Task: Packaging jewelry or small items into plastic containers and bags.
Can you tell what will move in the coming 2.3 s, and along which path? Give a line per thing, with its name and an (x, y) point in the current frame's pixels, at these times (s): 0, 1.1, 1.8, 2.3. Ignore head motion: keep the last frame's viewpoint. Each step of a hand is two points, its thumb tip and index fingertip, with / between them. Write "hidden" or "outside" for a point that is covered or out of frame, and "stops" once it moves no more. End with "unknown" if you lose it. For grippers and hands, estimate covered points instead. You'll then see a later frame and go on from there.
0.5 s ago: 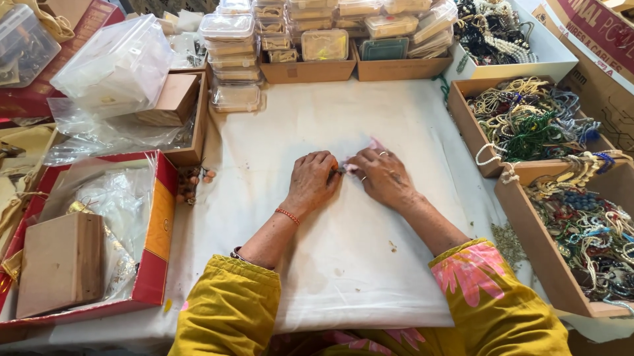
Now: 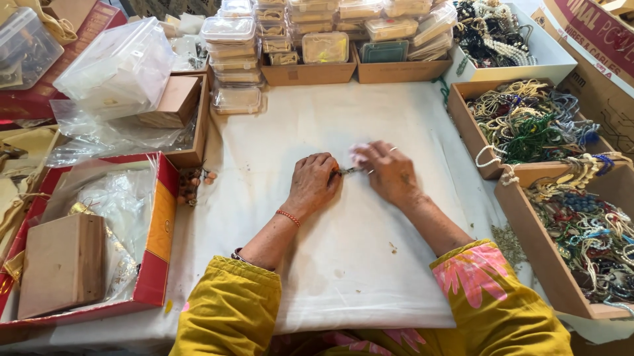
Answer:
small pink cloth: (361, 154) (383, 152) (374, 155) (363, 162)
right hand: (370, 162)/(357, 150) (388, 160)/(375, 150) (384, 165)/(369, 153) (369, 168)/(357, 159)

